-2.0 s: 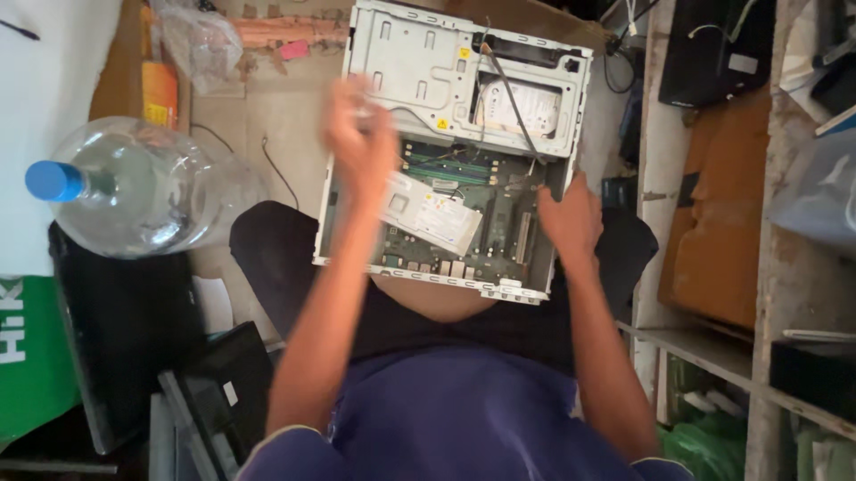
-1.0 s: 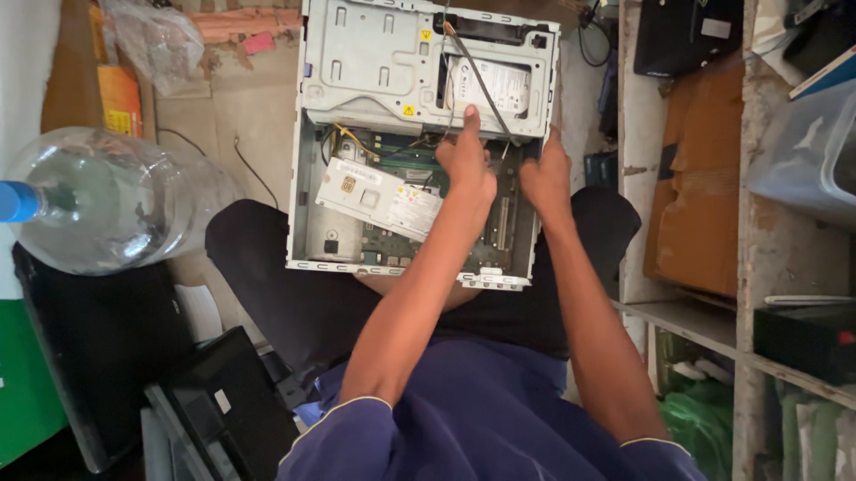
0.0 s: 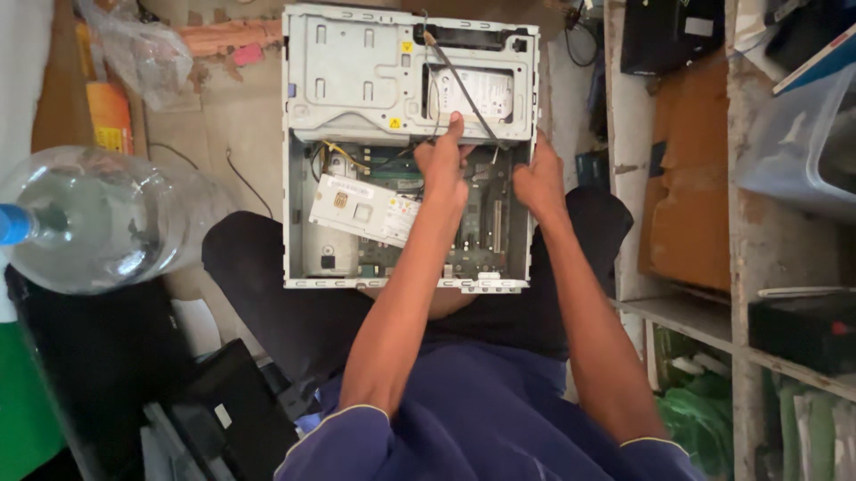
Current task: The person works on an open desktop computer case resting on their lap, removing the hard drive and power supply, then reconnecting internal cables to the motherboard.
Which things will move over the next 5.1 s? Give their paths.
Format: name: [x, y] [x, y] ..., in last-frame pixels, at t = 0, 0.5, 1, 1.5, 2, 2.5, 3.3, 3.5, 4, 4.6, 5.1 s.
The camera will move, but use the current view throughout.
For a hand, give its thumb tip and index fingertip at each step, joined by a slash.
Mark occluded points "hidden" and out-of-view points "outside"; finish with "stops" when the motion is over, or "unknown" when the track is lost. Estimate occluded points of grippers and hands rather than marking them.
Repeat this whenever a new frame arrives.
left hand: [458, 116]/[457, 120] [457, 109]/[454, 114] [461, 109]/[454, 107] [465, 111]/[455, 113] [464, 113]/[459, 112] [463, 110]/[460, 110] [456, 104]/[456, 109] [450, 100]/[450, 108] [450, 104]/[448, 107] [447, 105]/[447, 111] [457, 115]/[463, 122]
right hand: [526, 162]/[526, 120] [522, 136]/[526, 146] [523, 139]/[533, 149] [526, 137]/[532, 149] [525, 135]/[535, 145] [524, 135]/[535, 145] [524, 135]/[532, 143] [524, 134]/[533, 144] [522, 143]/[530, 146] stops

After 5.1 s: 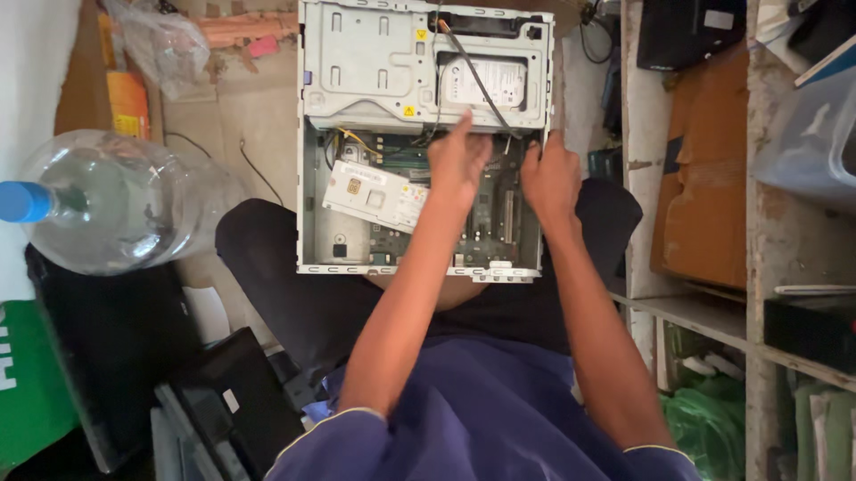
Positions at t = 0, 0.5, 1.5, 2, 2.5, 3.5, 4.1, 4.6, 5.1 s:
left hand: [470, 111]/[475, 119] [307, 159]/[278, 137] [310, 167]/[276, 115] [333, 136]/[356, 68] [348, 153]/[366, 140] [380, 123]/[392, 56] [388, 129]/[394, 69] [386, 136]/[395, 72] [385, 132]/[394, 65]
right hand: [535, 142]/[548, 142] [463, 140]/[442, 81] [446, 146]/[403, 66] [447, 142]/[406, 65] [448, 135]/[404, 67] [444, 137]/[411, 63] [450, 135]/[416, 69] [448, 132]/[419, 67] [450, 141]/[417, 67]

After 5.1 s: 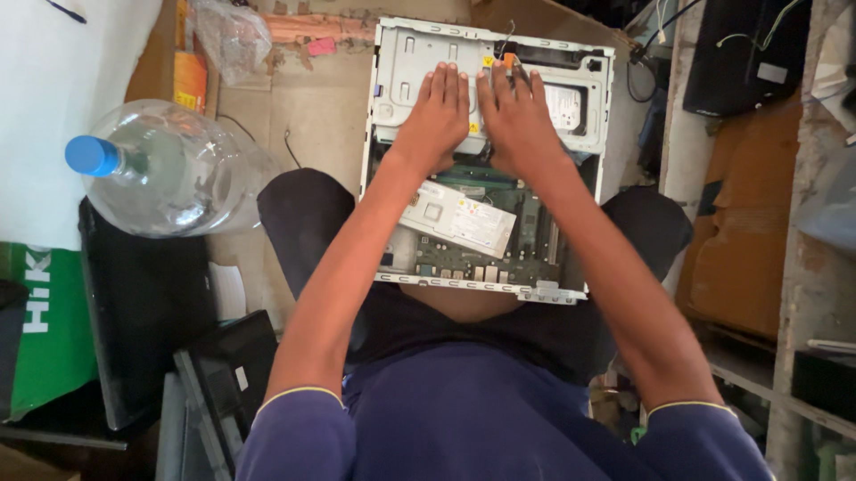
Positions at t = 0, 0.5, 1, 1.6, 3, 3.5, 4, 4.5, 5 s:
black SATA cable with orange plug: [516, 69] [516, 69] [516, 69] [516, 69] [540, 135] [598, 108] stops
left hand: [440, 134]/[462, 71] [443, 135]/[460, 75] [443, 141]/[460, 76] [439, 137]/[458, 76] [471, 100]/[483, 73] [583, 84]/[585, 71] [609, 92]/[595, 47] [606, 94]/[597, 52] [569, 75]/[576, 64]
right hand: [502, 150]/[484, 75] [498, 141]/[483, 76] [497, 133]/[480, 73] [499, 143]/[480, 74] [611, 127]/[627, 114] [599, 141]/[606, 122] [589, 167]/[594, 143] [589, 169]/[591, 150] [586, 168]/[589, 154]

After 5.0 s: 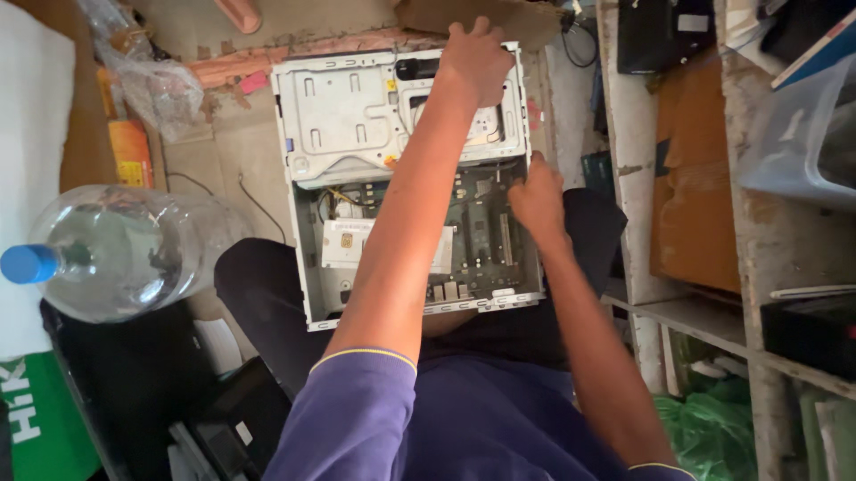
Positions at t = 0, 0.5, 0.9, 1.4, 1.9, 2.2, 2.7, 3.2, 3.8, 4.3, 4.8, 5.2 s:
black SATA cable with orange plug: [481, 162] [481, 162] [481, 162] [481, 162] [505, 191] [512, 200] [501, 205] [482, 251] stops
left hand: [486, 85]/[492, 70] [494, 97]/[486, 71] [511, 111]/[494, 67] [495, 91]/[505, 53] [484, 202]/[483, 188] [506, 235]/[501, 216] [485, 234]/[486, 223] [463, 144]/[485, 110] [457, 157]/[467, 97] [457, 149]/[464, 122] [462, 165]/[475, 100] [489, 136]/[492, 104]
right hand: [521, 177]/[522, 162] [522, 177]/[525, 159] [523, 180]/[526, 162] [524, 178]/[527, 163] [522, 173]/[524, 162] [521, 166]/[526, 141] [514, 173]/[528, 137] [502, 172]/[523, 154] [503, 165]/[520, 158] [505, 170]/[525, 162] [535, 147]/[564, 105] [450, 125]/[464, 118]

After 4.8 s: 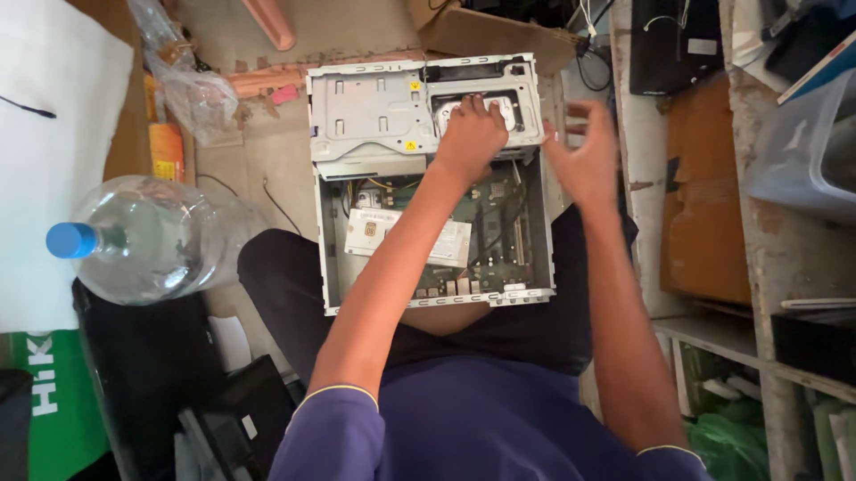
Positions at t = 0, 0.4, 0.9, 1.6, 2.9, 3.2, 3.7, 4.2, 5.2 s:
hinged metal drive cage with hard drive: [425, 115] [427, 118] [431, 116] [429, 114] [423, 74] [420, 58] [421, 59] [424, 59] [417, 71]
left hand: [475, 163]/[489, 101] [501, 137]/[505, 108] [494, 140]/[496, 111] [487, 140]/[486, 113] [488, 86]/[485, 57] [495, 54]/[470, 29] [492, 55]/[468, 24] [408, 51]/outside [325, 209]/[320, 163]
right hand: [544, 141]/[572, 104] [466, 119]/[479, 114] [416, 116]/[421, 112] [429, 162]/[428, 161] [532, 226]/[541, 200] stops

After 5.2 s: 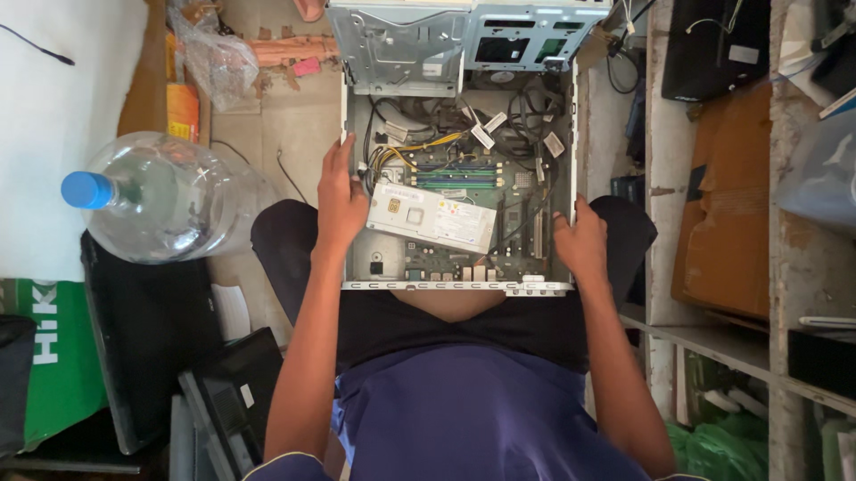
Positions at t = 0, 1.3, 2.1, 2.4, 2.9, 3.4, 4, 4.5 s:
yellow and black power cable bundle: [421, 144] [421, 144] [453, 135] [452, 144] [452, 145] [450, 148] [457, 151] [465, 151]
left hand: [349, 183]/[350, 134] [484, 246]/[481, 185] [451, 147]/[458, 120] [452, 142]/[452, 132] [447, 145]/[455, 125] [444, 142]/[452, 127] [449, 149]/[450, 138] [451, 141]/[458, 130]

